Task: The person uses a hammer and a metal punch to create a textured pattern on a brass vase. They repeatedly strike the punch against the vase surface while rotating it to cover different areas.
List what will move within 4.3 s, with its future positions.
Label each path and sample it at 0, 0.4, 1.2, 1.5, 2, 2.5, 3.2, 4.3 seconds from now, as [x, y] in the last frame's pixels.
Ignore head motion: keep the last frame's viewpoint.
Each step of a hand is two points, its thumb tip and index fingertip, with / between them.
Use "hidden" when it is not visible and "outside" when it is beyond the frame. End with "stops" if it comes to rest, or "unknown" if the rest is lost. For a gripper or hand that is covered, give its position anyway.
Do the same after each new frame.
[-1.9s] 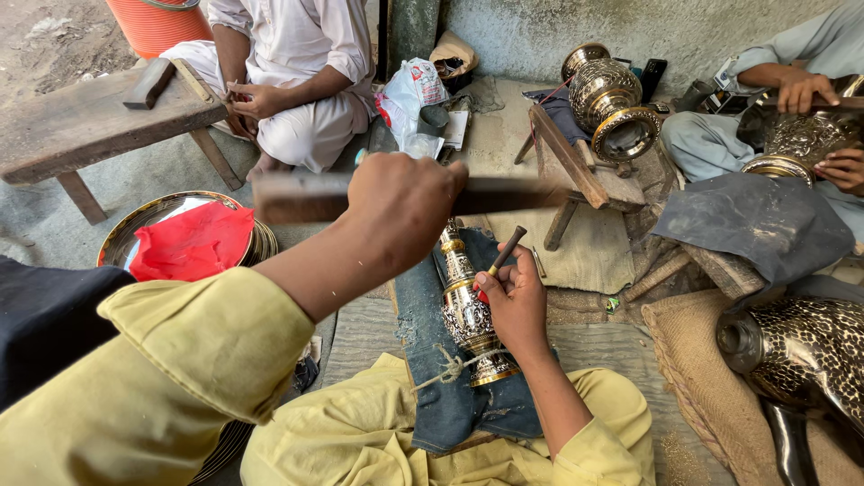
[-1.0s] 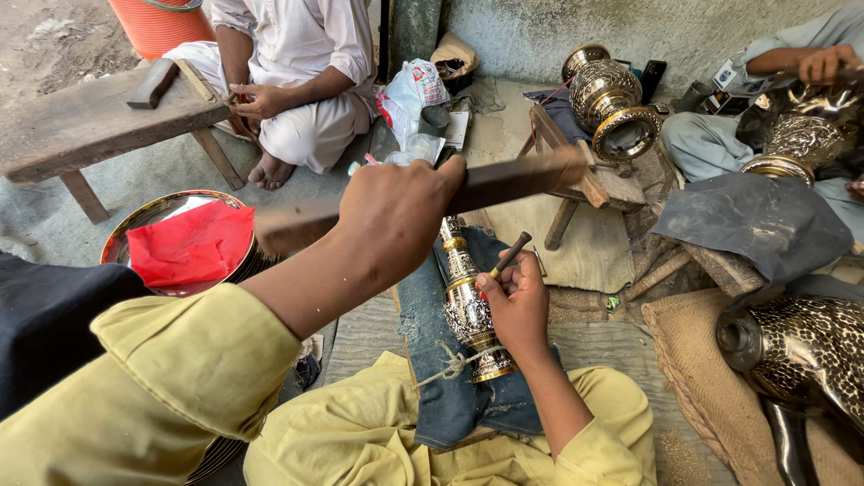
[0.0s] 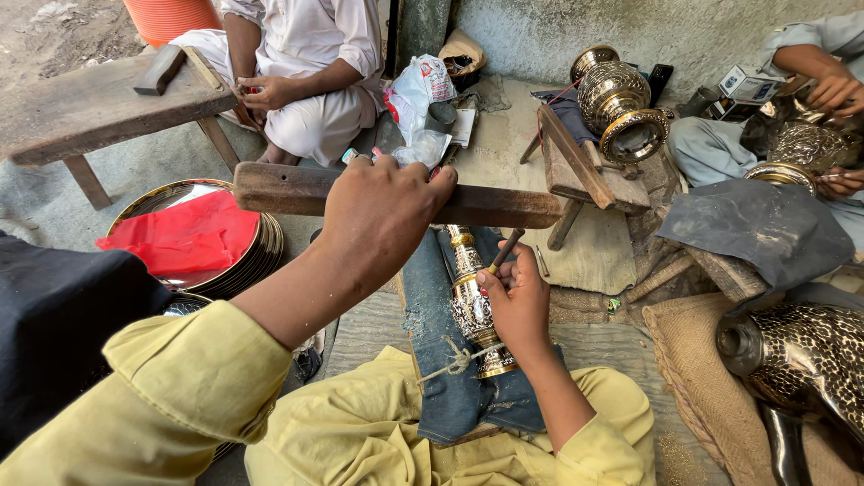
long wooden bar mallet: [398, 197] [432, 198] [422, 208] [386, 223] [415, 217] [384, 222] [399, 303] [420, 314]
metal punch with red tip: [501, 259] [501, 260] [502, 260] [500, 261] [500, 259] [497, 262] [529, 251] [523, 285]
left hand: [422, 201]/[436, 180] [412, 210]/[432, 182] [411, 218]/[423, 202] [409, 221]/[420, 203] [408, 223]/[425, 197] [411, 223]/[425, 198] [430, 319]/[412, 287] [456, 342]/[429, 312]
right hand: [480, 273]/[499, 247] [482, 271]/[500, 248] [481, 272]/[501, 249] [481, 272]/[500, 248] [481, 272]/[498, 248] [474, 275]/[492, 261] [510, 257]/[520, 244] [497, 297]/[513, 275]

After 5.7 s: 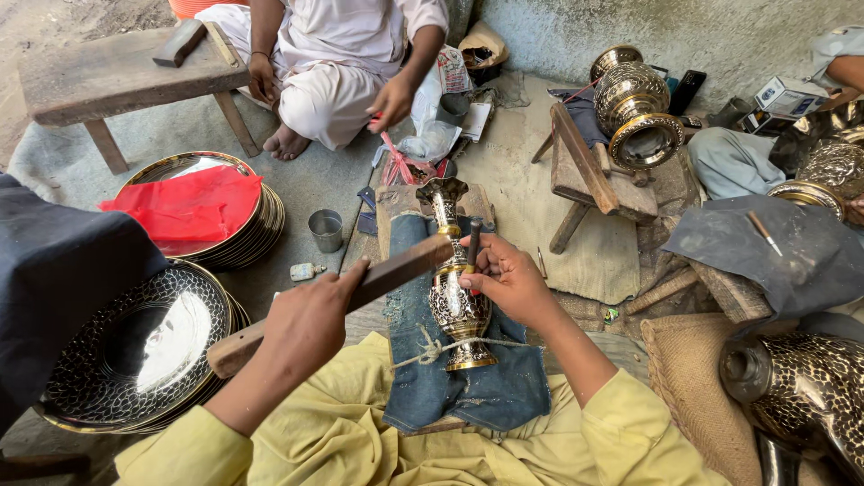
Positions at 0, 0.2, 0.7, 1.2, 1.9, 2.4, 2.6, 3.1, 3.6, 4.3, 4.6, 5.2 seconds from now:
long wooden bar mallet: [337, 302] [326, 269] [355, 237] [372, 227] [371, 234] [394, 287] [370, 232] [382, 194] [386, 203] [362, 210] [351, 214] [361, 192]
metal punch with red tip: [471, 257] [470, 258] [469, 254] [471, 254] [478, 252] [480, 243] [476, 242] [475, 242] [481, 237] [471, 243] stops
left hand: [329, 305]/[360, 259] [332, 262]/[363, 231] [347, 247]/[382, 191] [364, 251]/[373, 190] [368, 270]/[370, 208] [395, 315]/[394, 264] [357, 252]/[379, 215] [368, 210]/[378, 184] [364, 218]/[393, 180] [358, 221]/[376, 206] [350, 217]/[368, 206] [369, 222]/[364, 177]
right hand: [463, 280]/[461, 245] [462, 279]/[461, 248] [461, 277]/[460, 248] [461, 275]/[459, 247] [469, 273]/[469, 242] [469, 265]/[470, 232] [466, 266]/[466, 231] [465, 266]/[464, 232] [472, 261]/[472, 227] [462, 268]/[460, 232] [466, 262]/[465, 228] [463, 265]/[460, 232]

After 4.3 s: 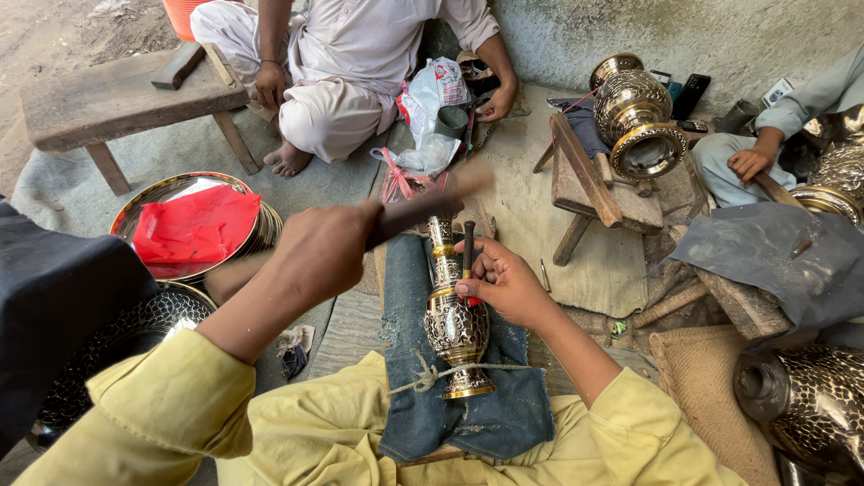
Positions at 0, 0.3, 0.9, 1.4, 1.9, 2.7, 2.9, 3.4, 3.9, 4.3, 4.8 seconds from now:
long wooden bar mallet: [351, 232] [340, 237] [349, 214] [340, 260] [359, 235] [331, 272] [368, 274] [385, 211] [404, 195] [398, 200] [368, 213]
metal punch with red tip: [467, 261] [473, 258] [467, 254] [466, 255] [467, 258] [466, 255] [477, 252] [485, 265] stops
left hand: [347, 244]/[366, 227] [338, 240]/[357, 228] [358, 245]/[352, 198] [337, 296]/[340, 230] [351, 257]/[365, 217] [332, 281]/[345, 242] [397, 310]/[379, 257] [393, 211]/[413, 179] [408, 199]/[422, 182] [403, 206]/[416, 186] [398, 208]/[410, 202]
right hand: [459, 287]/[456, 249] [463, 282]/[462, 245] [459, 285]/[456, 249] [464, 286]/[450, 249] [467, 286]/[453, 250] [463, 285]/[451, 249] [462, 280]/[468, 239] [462, 285]/[484, 252] stops

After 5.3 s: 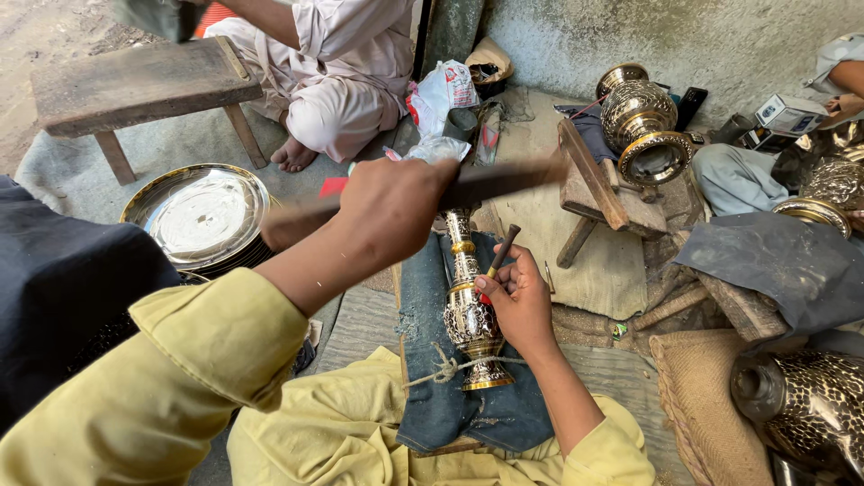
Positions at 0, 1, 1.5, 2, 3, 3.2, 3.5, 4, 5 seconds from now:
long wooden bar mallet: [416, 197] [388, 201] [420, 195] [371, 212] [376, 225] [382, 226] [385, 217] [402, 211] [394, 175]
left hand: [427, 199]/[440, 186] [416, 203]/[425, 200] [430, 197]/[447, 184] [387, 209]/[396, 199] [396, 222]/[407, 217] [391, 219]/[406, 208] [390, 216]/[418, 189] [387, 229]/[410, 189] [379, 199]/[394, 166]

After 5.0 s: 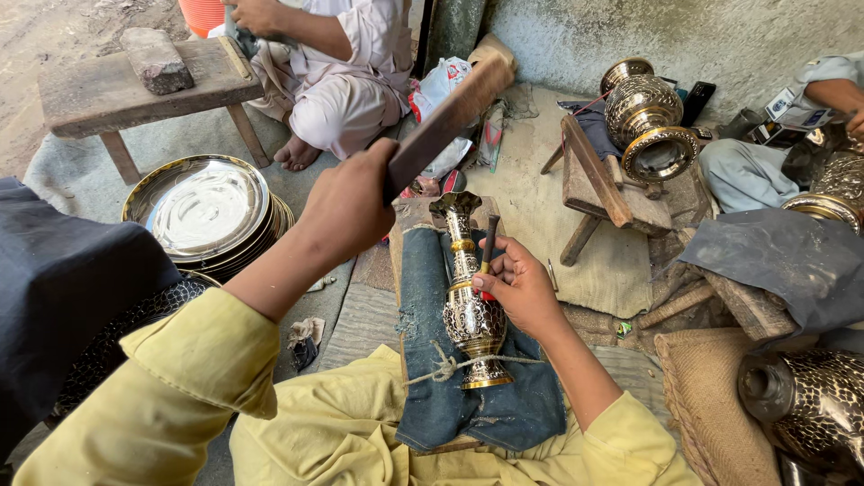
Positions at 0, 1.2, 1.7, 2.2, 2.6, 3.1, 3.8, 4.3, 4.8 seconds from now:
long wooden bar mallet: [394, 173] [360, 230] [374, 224] [360, 242] [363, 243] [376, 224] [351, 261] [314, 247] [349, 245]
metal punch with red tip: [487, 252] [489, 269] [489, 265] [486, 263] [485, 262] [486, 260] [489, 254] [469, 262] [469, 261]
left hand: [379, 197]/[394, 163] [350, 241]/[381, 189] [371, 242]/[393, 192] [358, 250]/[392, 210] [356, 262]/[386, 210] [358, 244]/[386, 191] [358, 286]/[365, 232] [314, 251]/[349, 203] [345, 268]/[358, 209]
right hand: [475, 279]/[479, 244] [474, 291]/[486, 253] [475, 286]/[484, 253] [474, 287]/[479, 254] [473, 287]/[477, 256] [475, 284]/[479, 249] [478, 281]/[477, 246] [466, 291]/[458, 253] [465, 292]/[457, 256]

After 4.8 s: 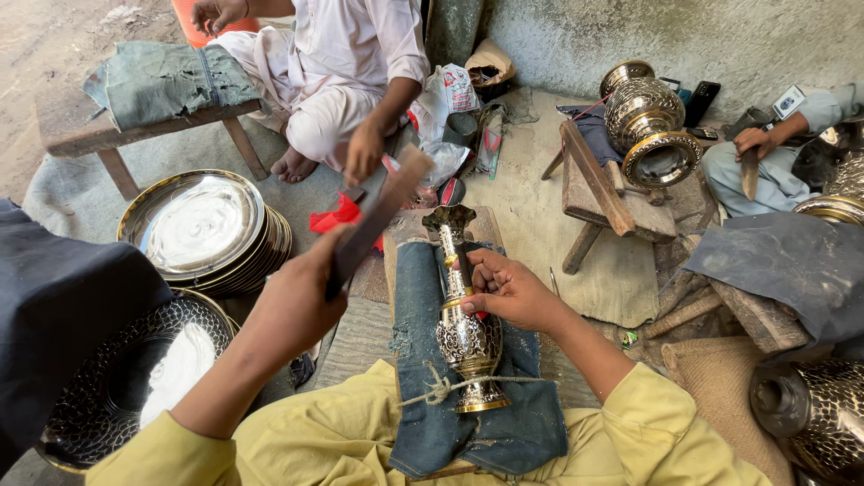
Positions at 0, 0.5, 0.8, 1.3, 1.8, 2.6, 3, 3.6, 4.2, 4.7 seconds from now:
long wooden bar mallet: [340, 265] [329, 284] [345, 266] [333, 293] [334, 248] [303, 298] [332, 280] [340, 284] [339, 296] [336, 285]
left hand: [336, 288]/[350, 227] [327, 291]/[354, 236] [347, 292]/[352, 234] [325, 299]/[357, 246] [347, 280]/[344, 206] [308, 319]/[326, 260] [335, 292]/[346, 236] [337, 304]/[354, 236] [340, 313]/[351, 248] [354, 312]/[335, 254]

